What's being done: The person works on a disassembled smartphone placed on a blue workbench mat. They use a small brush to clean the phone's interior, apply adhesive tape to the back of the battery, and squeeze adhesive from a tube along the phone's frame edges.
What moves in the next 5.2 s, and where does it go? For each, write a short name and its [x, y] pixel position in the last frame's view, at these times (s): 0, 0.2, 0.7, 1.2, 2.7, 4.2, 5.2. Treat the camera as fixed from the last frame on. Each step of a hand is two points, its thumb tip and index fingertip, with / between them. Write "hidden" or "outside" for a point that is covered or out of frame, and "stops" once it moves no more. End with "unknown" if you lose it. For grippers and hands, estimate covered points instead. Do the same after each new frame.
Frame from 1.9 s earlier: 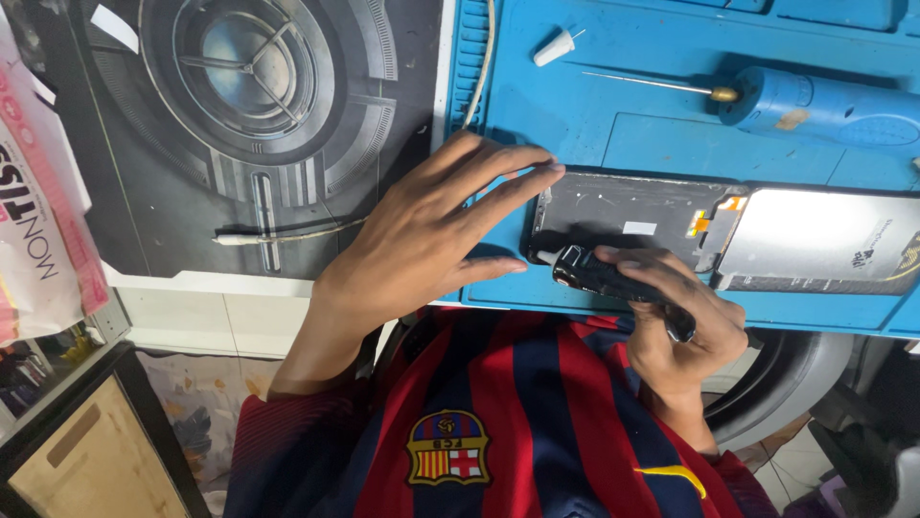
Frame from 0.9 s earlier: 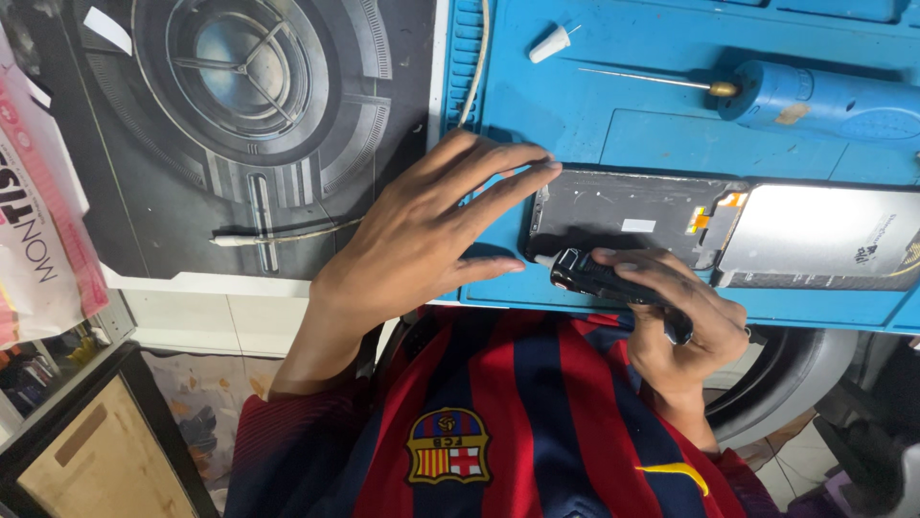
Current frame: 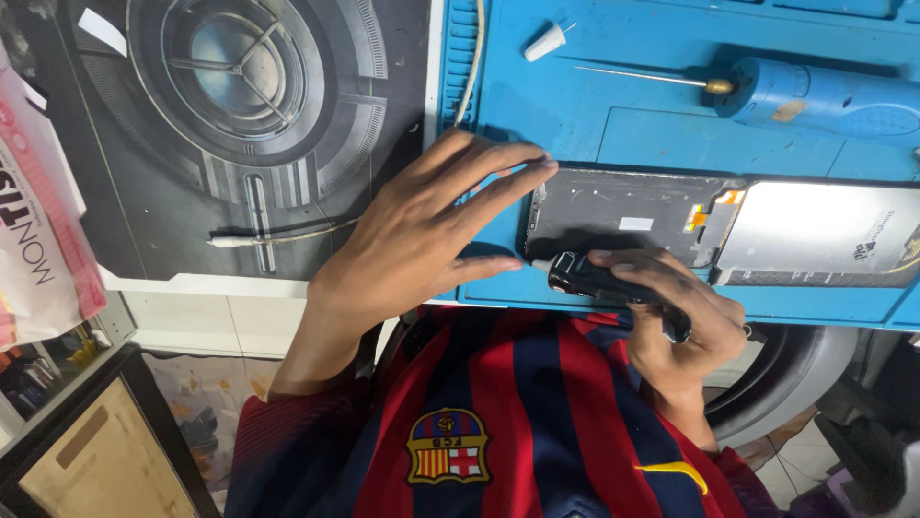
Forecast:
black adhesive tube with white nozzle: [615, 288] [616, 288] [618, 291] [617, 289] [616, 337] [591, 337] [597, 339]
left hand: [512, 275]/[543, 166] [512, 276]/[545, 168] [513, 277]/[545, 169] [513, 277]/[545, 169] [516, 266]/[546, 156] [508, 258]/[540, 161] [509, 254]/[544, 156]
right hand: [634, 280]/[623, 264] [635, 280]/[624, 262] [636, 281]/[623, 264] [638, 281]/[625, 263] [589, 335]/[632, 311] [556, 323]/[587, 300] [564, 317]/[595, 300]

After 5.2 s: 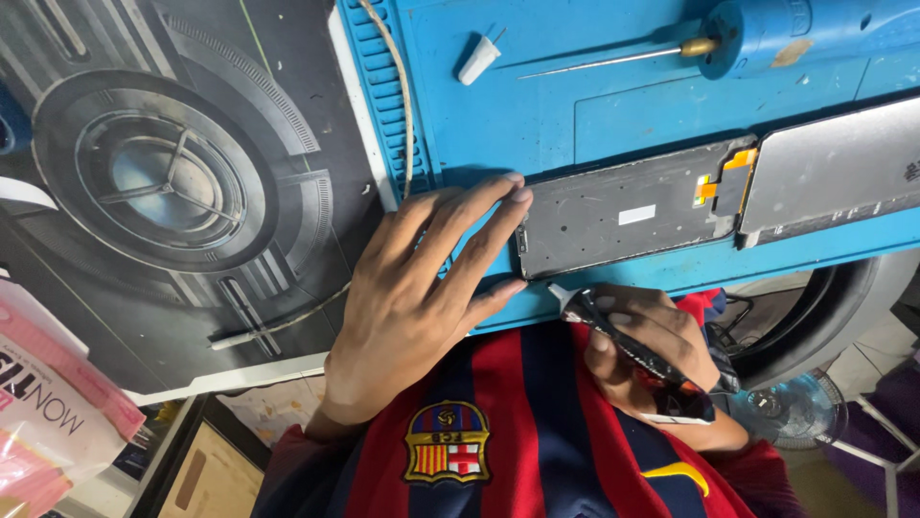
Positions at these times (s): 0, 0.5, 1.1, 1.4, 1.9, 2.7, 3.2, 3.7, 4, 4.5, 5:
black adhesive tube with white nozzle: [635, 351] [637, 351] [647, 351] [646, 351] [646, 350] [646, 349] [661, 343] stops
right hand: [595, 331]/[623, 311] [599, 324]/[629, 314] [606, 324]/[637, 312] [603, 321]/[627, 309] [608, 317]/[636, 308] [612, 317]/[639, 311] [623, 310]/[650, 302] [622, 311]/[651, 304] [626, 308]/[652, 302] [623, 308]/[645, 298] [630, 305]/[651, 307]

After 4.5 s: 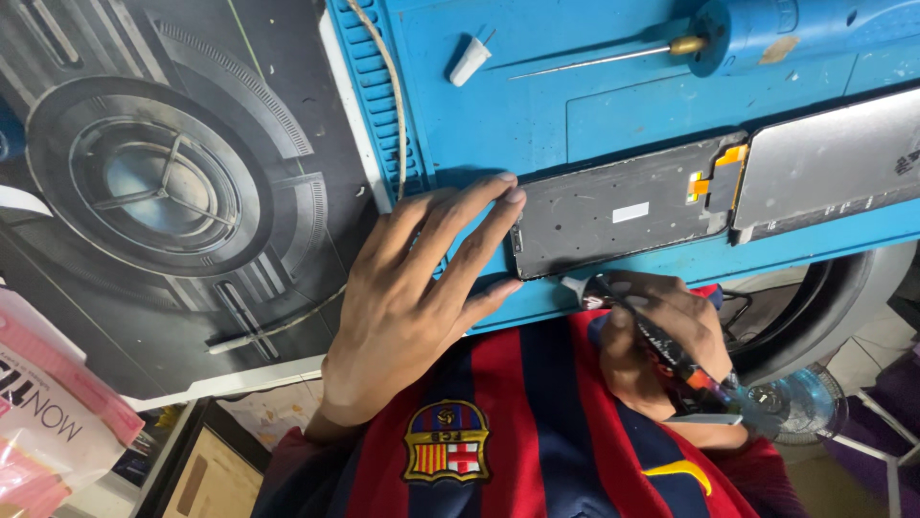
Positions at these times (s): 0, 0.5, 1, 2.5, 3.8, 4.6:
black adhesive tube with white nozzle: [657, 340] [662, 338] [669, 336] [682, 337] [678, 344] [686, 342]
right hand: [624, 303]/[646, 293] [631, 300]/[652, 301] [636, 300]/[658, 297] [649, 297]/[675, 293] [651, 305]/[676, 310] [655, 304]/[682, 301]

